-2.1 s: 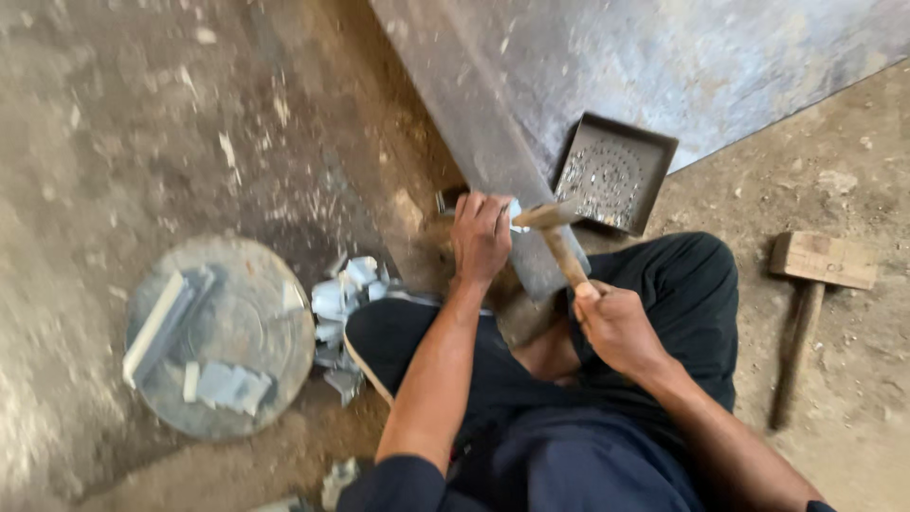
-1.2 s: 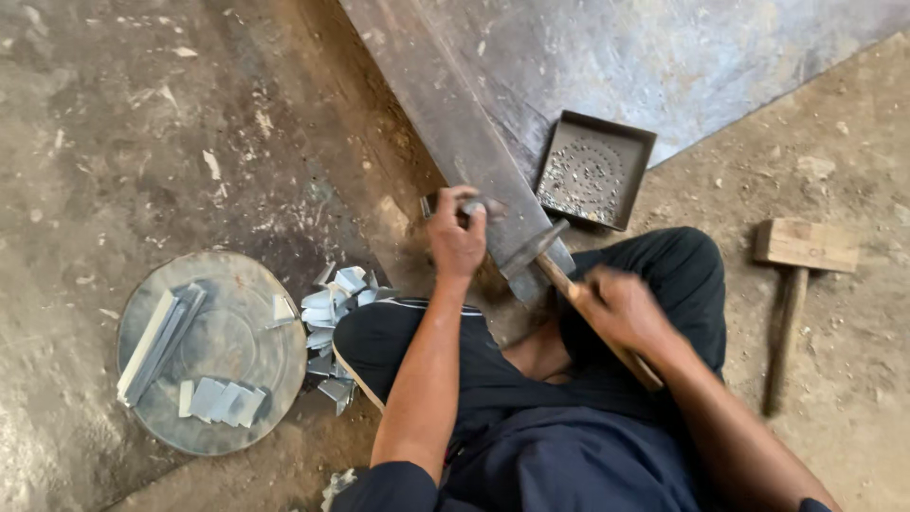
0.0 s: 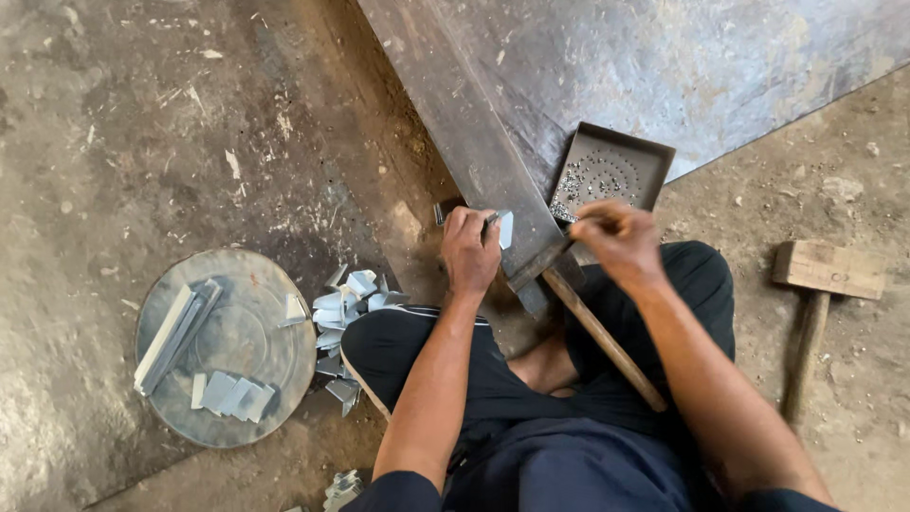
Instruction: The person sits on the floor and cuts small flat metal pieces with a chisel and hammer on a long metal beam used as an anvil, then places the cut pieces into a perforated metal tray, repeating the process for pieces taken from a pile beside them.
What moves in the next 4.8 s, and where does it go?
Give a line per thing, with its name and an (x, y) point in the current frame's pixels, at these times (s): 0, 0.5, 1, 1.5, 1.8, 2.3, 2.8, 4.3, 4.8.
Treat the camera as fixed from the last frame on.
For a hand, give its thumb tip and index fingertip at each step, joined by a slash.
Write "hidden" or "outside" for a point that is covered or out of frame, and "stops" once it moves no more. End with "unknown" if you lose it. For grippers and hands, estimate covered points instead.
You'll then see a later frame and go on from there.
metal hammer with wooden handle: (583, 316) (583, 316) (584, 303) (569, 275) (565, 271) (596, 318) (583, 299) (582, 323) (582, 323)
small bent sheet metal piece: (502, 228) (508, 223) (517, 224) (518, 225) (518, 225) (517, 226) (494, 213) (445, 232) (453, 253)
left hand: (497, 222)/(493, 213) (501, 218)/(503, 206) (512, 216)/(513, 204) (510, 218)/(514, 207) (510, 218)/(514, 210) (511, 219)/(513, 210) (485, 207)/(484, 195) (444, 235)/(436, 235) (446, 246)/(439, 246)
right hand: (577, 225)/(576, 217) (539, 248)/(549, 235) (589, 319)/(598, 342) (577, 292)/(592, 316) (576, 293)/(585, 323) (583, 317)/(580, 325) (586, 302)/(596, 323) (596, 214)/(584, 205) (568, 221)/(573, 217)

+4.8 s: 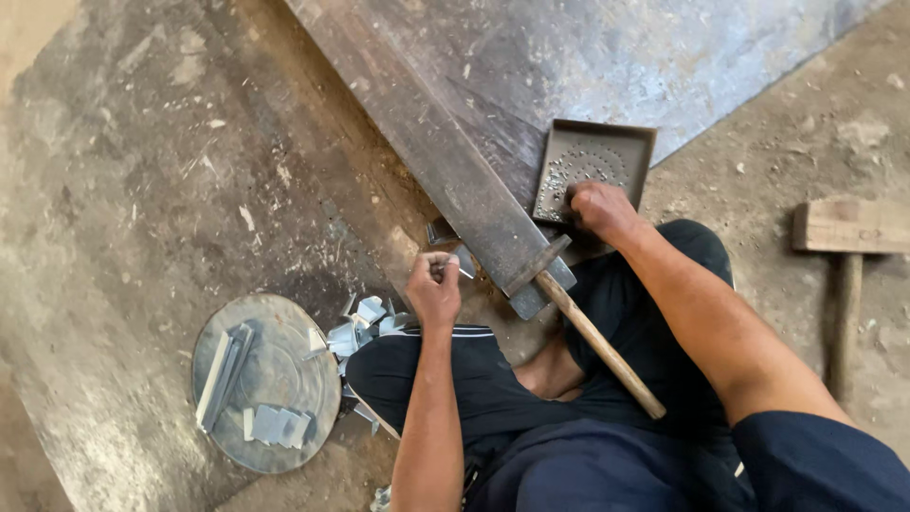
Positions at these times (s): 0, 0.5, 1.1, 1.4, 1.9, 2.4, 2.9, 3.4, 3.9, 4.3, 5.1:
metal hammer with wooden handle: (583, 326) (583, 326) (583, 326) (587, 300) (568, 284) (556, 276) (563, 285) (568, 290) (589, 316) stops
small bent sheet metal piece: (459, 265) (484, 236) (499, 232) (510, 232) (509, 232) (507, 232) (507, 227) (507, 233) (502, 234) (488, 242) (500, 231)
left hand: (451, 259)/(445, 260) (475, 234)/(468, 229) (493, 227)/(492, 214) (503, 227)/(502, 214) (503, 226)/(503, 214) (502, 229)/(503, 217) (503, 228)/(501, 217) (500, 231)/(500, 219) (492, 223)/(488, 219) (481, 240)/(479, 228) (491, 228)/(485, 227)
right hand: (569, 215)/(574, 210) (583, 190)/(581, 186) (528, 250)/(535, 241) (589, 325)/(613, 315) (588, 300)/(612, 323) (580, 301)/(604, 325) (584, 304)/(595, 334) (579, 315)/(589, 330) (600, 281)/(611, 280) (603, 210)/(588, 203) (559, 228)/(558, 223)

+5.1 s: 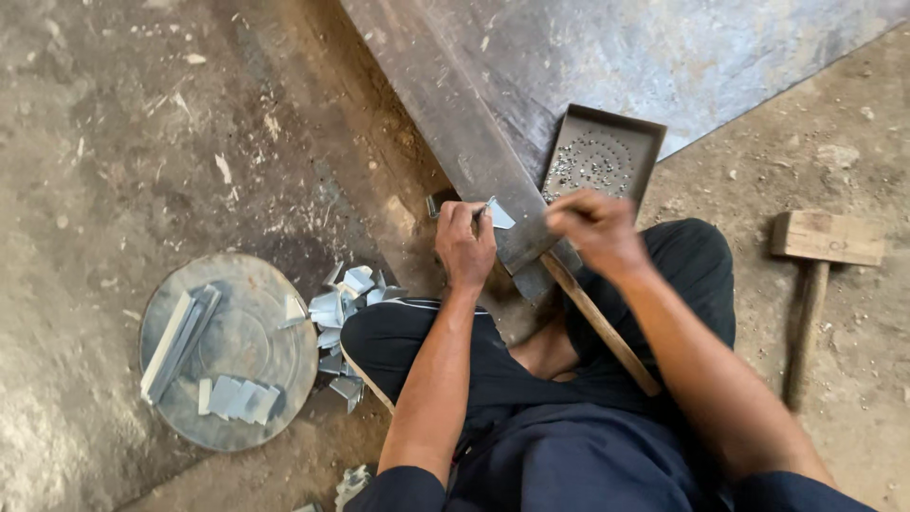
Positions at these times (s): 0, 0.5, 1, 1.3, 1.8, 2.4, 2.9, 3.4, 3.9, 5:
metal hammer with wooden handle: (586, 306) (586, 306) (586, 306) (586, 306) (576, 279) (567, 271) (558, 257) (606, 300) (573, 283) (576, 311)
left hand: (488, 211)/(483, 209) (482, 205)/(478, 204) (484, 203)/(478, 203) (496, 207)/(490, 208) (500, 208)/(494, 210) (500, 208)/(497, 208) (499, 211)/(497, 207) (499, 213)/(495, 212) (478, 203)/(471, 202) (436, 220)/(396, 183)
right hand: (557, 218)/(555, 213) (530, 233)/(526, 233) (530, 237)/(526, 236) (565, 245)/(569, 234) (587, 306)/(596, 334) (575, 285)/(588, 303) (572, 283)/(588, 307) (586, 330)/(581, 333) (577, 290)/(590, 308) (573, 212)/(571, 205)

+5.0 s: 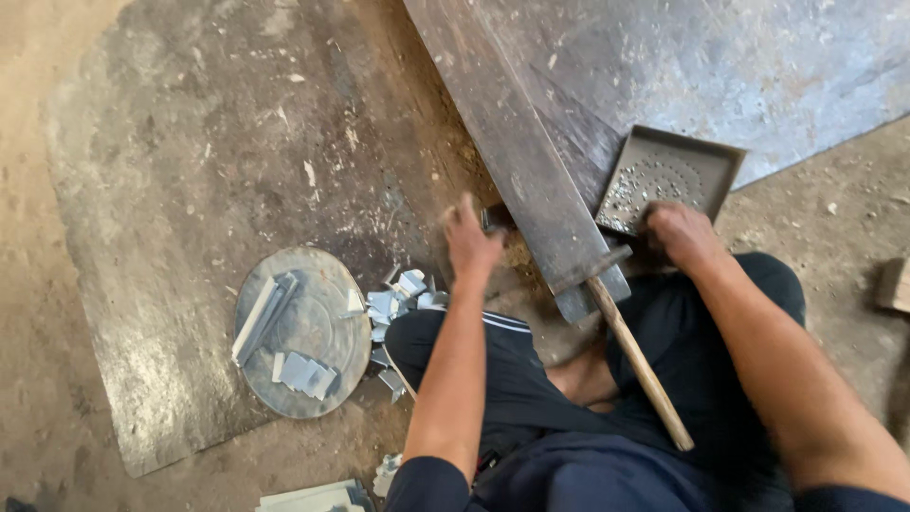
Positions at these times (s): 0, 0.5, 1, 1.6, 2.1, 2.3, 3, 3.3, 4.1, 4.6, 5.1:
metal hammer with wooden handle: (623, 337) (623, 337) (623, 337) (623, 337) (623, 337) (623, 337) (631, 281) (625, 280) (679, 323) (647, 337) (647, 337)
small bent sheet metal piece: hidden hidden (475, 219) (552, 224) (548, 217) (553, 217) (571, 223) (571, 226) (575, 229) (553, 216) (548, 238)
left hand: (501, 231)/(465, 193) (505, 232)/(492, 208) (484, 226)/(461, 196) (541, 213)/(534, 211) (535, 210)/(530, 204) (543, 215)/(540, 206) (561, 212)/(558, 203) (562, 216)/(561, 204) (563, 223)/(563, 212) (548, 217)/(540, 205) (554, 236)/(549, 231)
right hand: (646, 232)/(645, 225) (658, 203)/(661, 207) (669, 195)/(678, 194) (610, 244)/(611, 241) (586, 232)/(590, 232) (619, 251)/(625, 246) (652, 306)/(669, 336) (645, 305)/(664, 332) (661, 344)/(658, 357) (666, 296)/(671, 299) (648, 201)/(642, 196)

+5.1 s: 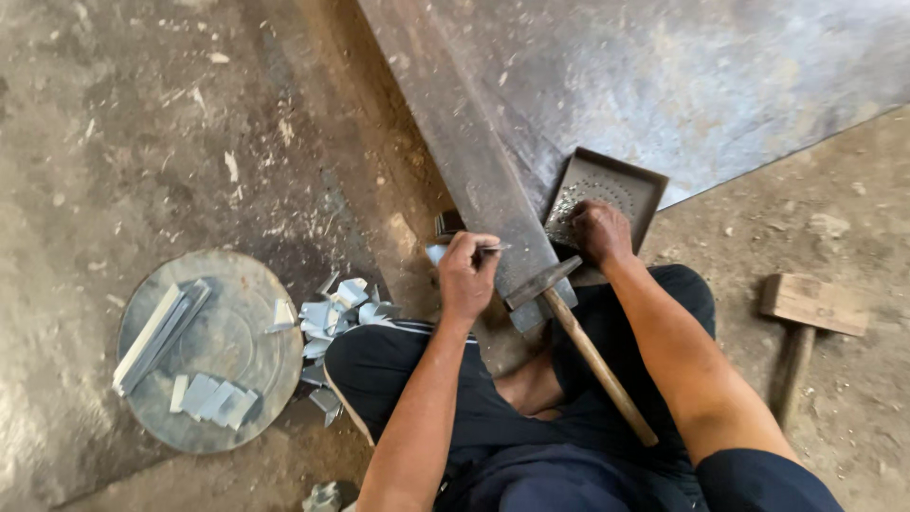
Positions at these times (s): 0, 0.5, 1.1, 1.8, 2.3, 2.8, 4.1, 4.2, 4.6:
metal hammer with wooden handle: (586, 346) (586, 346) (578, 319) (570, 290) (557, 291) (638, 355) (582, 349) stops
small bent sheet metal piece: (491, 249) (499, 248) (496, 238) (514, 245) (512, 246) (511, 252) (355, 246) stops
small bent sheet metal piece: (435, 253) (435, 253) (435, 253) (435, 253) (435, 253) (435, 253) (439, 254) (437, 256) (441, 230)
left hand: (496, 247)/(492, 242) (496, 240)/(491, 232) (494, 231)/(493, 221) (511, 237)/(509, 226) (511, 239)/(510, 230) (509, 242)/(509, 234) (432, 256)/(405, 246) (423, 254)/(407, 247) (429, 227)/(420, 225)
right hand: (576, 219)/(571, 214) (599, 211)/(598, 215) (535, 254)/(535, 250) (589, 318)/(602, 346) (573, 319)/(588, 336) (613, 359)/(590, 366) (583, 247)/(583, 249) (585, 247)/(586, 248) (597, 218)/(596, 226)

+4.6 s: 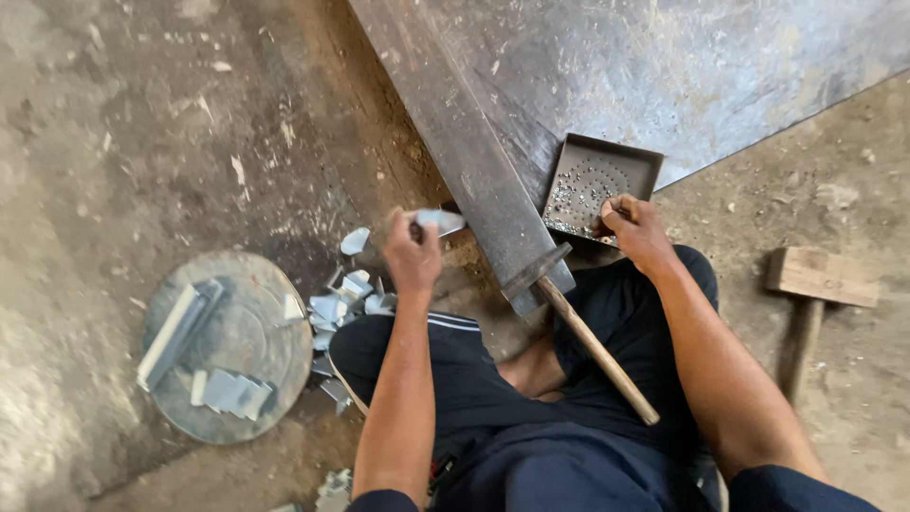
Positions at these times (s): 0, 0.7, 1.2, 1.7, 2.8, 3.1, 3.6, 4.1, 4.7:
metal hammer with wooden handle: (583, 334) (583, 334) (578, 313) (561, 283) (590, 284) (586, 329) (586, 329) (586, 329) hidden
small bent sheet metal piece: (438, 222) (504, 225) (514, 232) (513, 233) (514, 232) (492, 222) (491, 240) (507, 238) (502, 227)
left hand: (430, 220)/(421, 219) (492, 219)/(490, 213) (502, 225)/(499, 216) (502, 225)/(503, 218) (502, 224)/(502, 209) (490, 223)/(482, 208) (495, 240)/(495, 233) (504, 228)/(501, 220) (496, 221)/(494, 211)
right hand: (598, 204)/(598, 212) (530, 246)/(533, 242) (584, 343)/(609, 343) (581, 303)/(601, 331) (613, 298)/(612, 333) (593, 276)/(606, 274) (583, 206)/(579, 202) (608, 192)/(612, 190) (531, 244)/(525, 239)

